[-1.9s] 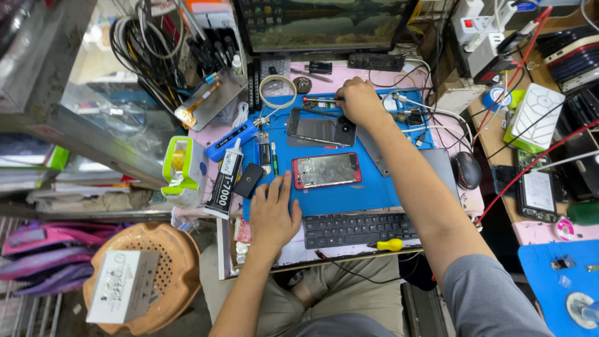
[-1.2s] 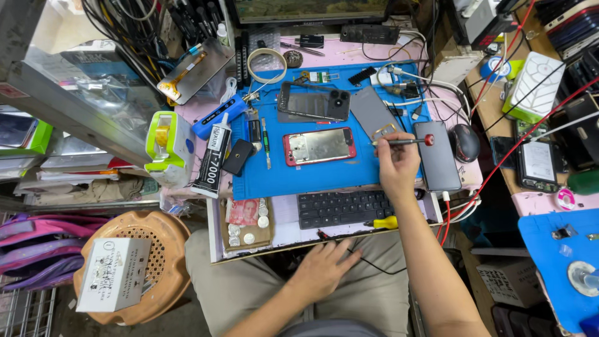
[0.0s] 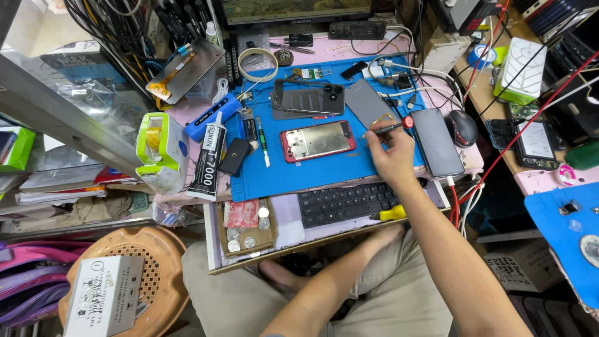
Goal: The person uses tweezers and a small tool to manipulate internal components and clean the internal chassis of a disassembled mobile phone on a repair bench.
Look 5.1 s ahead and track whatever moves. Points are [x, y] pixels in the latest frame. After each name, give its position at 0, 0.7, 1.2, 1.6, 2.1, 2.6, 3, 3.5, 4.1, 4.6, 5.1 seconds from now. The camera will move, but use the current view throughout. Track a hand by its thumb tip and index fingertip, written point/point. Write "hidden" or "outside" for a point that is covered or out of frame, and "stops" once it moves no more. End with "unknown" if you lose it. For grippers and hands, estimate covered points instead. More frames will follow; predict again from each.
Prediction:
precision screwdriver with red cap: [388, 128] [383, 128] [398, 116] [395, 123] [402, 122] [398, 115] [402, 112] [400, 109] [395, 98] [368, 88] [365, 89]
red phone chassis: [317, 140] [317, 140] [317, 140] [317, 140] [346, 122] [343, 118] [340, 119] [336, 124] [332, 127] stops
left hand: [408, 205]/[408, 202] [331, 233]/[327, 228] [346, 225]/[348, 216] [335, 159]/[315, 118] [332, 150]/[317, 114] [332, 144]/[316, 106] [329, 146]/[313, 101] [323, 146]/[311, 102] [320, 148]/[306, 104] [315, 143]/[302, 101] [311, 142]/[301, 103]
right hand: [369, 133]/[372, 129] [366, 133]/[369, 130] [380, 121]/[383, 118] [380, 127]/[380, 126] [388, 124]/[386, 120] [385, 119]/[382, 115] [386, 115]/[385, 110] [386, 111]/[384, 105] [378, 105]/[380, 96] [367, 89]/[368, 82] [363, 90]/[364, 84]

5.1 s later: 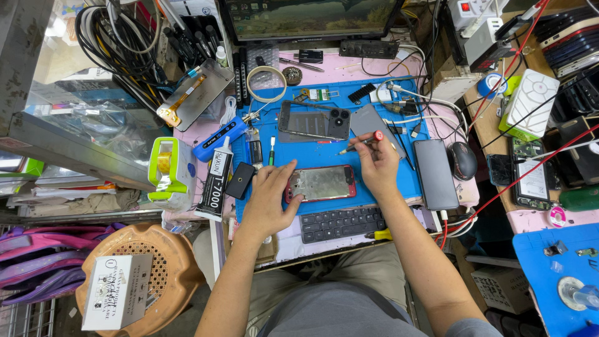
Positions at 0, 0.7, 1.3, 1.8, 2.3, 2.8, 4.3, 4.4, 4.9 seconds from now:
precision screwdriver with red cap: [361, 143] [360, 144] [362, 141] [362, 142] [352, 147] [330, 143] [318, 153] [316, 152] [311, 156]
left hand: [301, 200]/[293, 162] [337, 166]/[329, 157] [331, 156]/[331, 154] [332, 157]/[331, 155] [326, 163]/[323, 164] [296, 160]/[298, 159] [302, 172]/[302, 166] [295, 171]/[302, 163] [285, 175]/[301, 165]
right hand: [359, 144]/[361, 138] [361, 145]/[362, 137] [362, 143]/[364, 135] [362, 143]/[364, 136] [351, 149]/[351, 141] [330, 145]/[332, 136] [316, 160]/[326, 137] [315, 158]/[324, 135] [311, 161]/[313, 137]

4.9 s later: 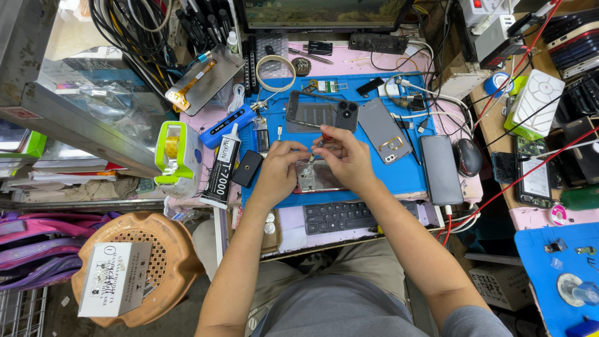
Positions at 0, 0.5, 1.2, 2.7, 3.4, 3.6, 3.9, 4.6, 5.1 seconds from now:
precision screwdriver with red cap: [319, 147] [315, 145] hidden [373, 149] [363, 157] [347, 159] [341, 158] [325, 150] [321, 153]
left hand: [293, 165]/[309, 156] [291, 162]/[306, 154] [289, 163]/[296, 160] [293, 161]/[300, 159] [320, 171]/[315, 155] [322, 171]/[316, 159] [313, 166]/[311, 162] [311, 170]/[307, 160] [294, 168]/[309, 158]
right hand: [319, 152]/[322, 128] [310, 149]/[312, 132] [310, 151]/[300, 137] [373, 149]/[382, 141] [365, 158]/[373, 148] [352, 162]/[358, 151] [343, 161]/[347, 149] [319, 155]/[326, 138] [317, 161]/[319, 146]

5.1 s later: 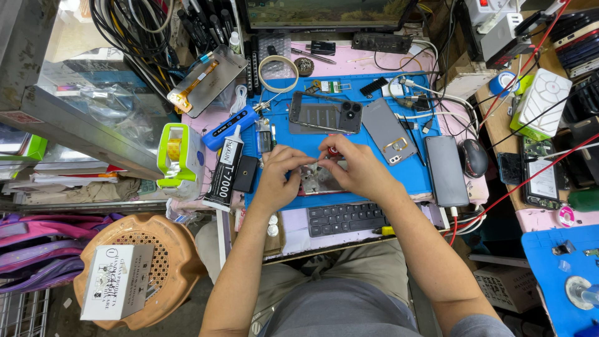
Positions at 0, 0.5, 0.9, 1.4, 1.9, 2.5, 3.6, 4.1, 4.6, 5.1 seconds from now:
precision screwdriver with red cap: [326, 156] hidden hidden hidden hidden hidden [377, 155] [358, 163] [342, 163] [322, 145]
left hand: [298, 171]/[314, 161] [299, 175]/[314, 168] [298, 171]/[311, 168] [288, 165]/[302, 156] [290, 166]/[302, 158] [291, 164]/[300, 162] [296, 163]/[303, 161] [319, 171]/[316, 161] [311, 168]/[309, 169] [304, 164]/[304, 160]
right hand: [322, 165]/[323, 149] [309, 170]/[323, 160] [309, 169]/[316, 164] [310, 166]/[311, 155] [309, 164]/[307, 156] [310, 170]/[310, 155] [377, 153]/[384, 146] [360, 165]/[364, 156] [345, 168]/[348, 157] [314, 150]/[324, 130]

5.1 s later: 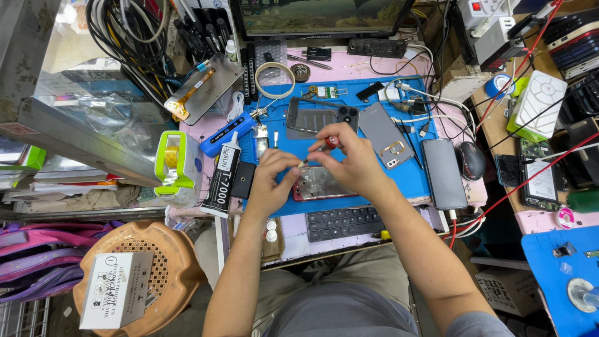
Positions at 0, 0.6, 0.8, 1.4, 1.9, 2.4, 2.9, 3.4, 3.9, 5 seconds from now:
precision screwdriver with red cap: [319, 151] [302, 153] hidden hidden hidden [367, 154] [362, 150] [350, 164] [343, 167] [332, 167]
left hand: [301, 169]/[301, 165] [292, 171]/[293, 153] [296, 167]/[287, 143] [289, 173]/[286, 139] [280, 172]/[281, 136] [286, 172]/[293, 143] [289, 170]/[295, 144] [312, 174]/[310, 160] [311, 174]/[310, 170] [289, 156]/[291, 155]
right hand: [311, 155]/[320, 135] [288, 163]/[299, 147] [286, 159]/[291, 144] [289, 159]/[285, 153] [282, 158]/[281, 146] [368, 150]/[371, 142] [361, 149]/[364, 142] [353, 163]/[354, 156] [346, 168]/[346, 161] [327, 170]/[325, 154]

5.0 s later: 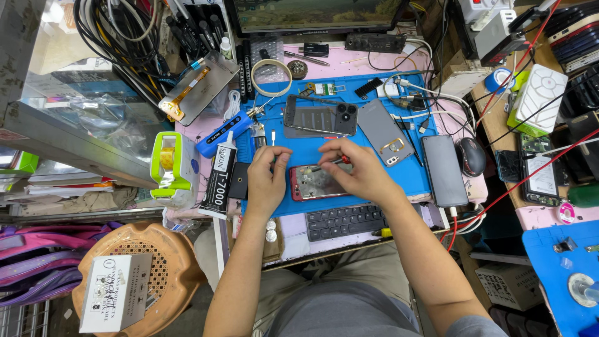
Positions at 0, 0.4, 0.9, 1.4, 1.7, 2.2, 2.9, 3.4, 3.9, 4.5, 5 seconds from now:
precision screwdriver with red cap: [330, 163] [320, 163] hidden hidden hidden hidden [321, 142] [320, 149] [321, 149] [347, 146] [375, 147]
left hand: [287, 153]/[288, 152] [286, 152]/[287, 152] [284, 154]/[283, 154] [282, 152]/[282, 150] [282, 151]/[282, 150] [284, 153]/[282, 152] [289, 155]/[292, 154] [292, 159]/[295, 162] [291, 160]/[293, 161] [298, 163]/[296, 141] [296, 162]/[300, 154]
right hand: [325, 166]/[323, 150] [310, 170]/[305, 153] [291, 171]/[283, 161] [282, 168]/[278, 154] [284, 166]/[285, 156] [289, 171]/[286, 160] [319, 141]/[321, 130] [321, 153]/[319, 143] [317, 151]/[320, 142] [344, 144]/[348, 133] [370, 147]/[369, 137]

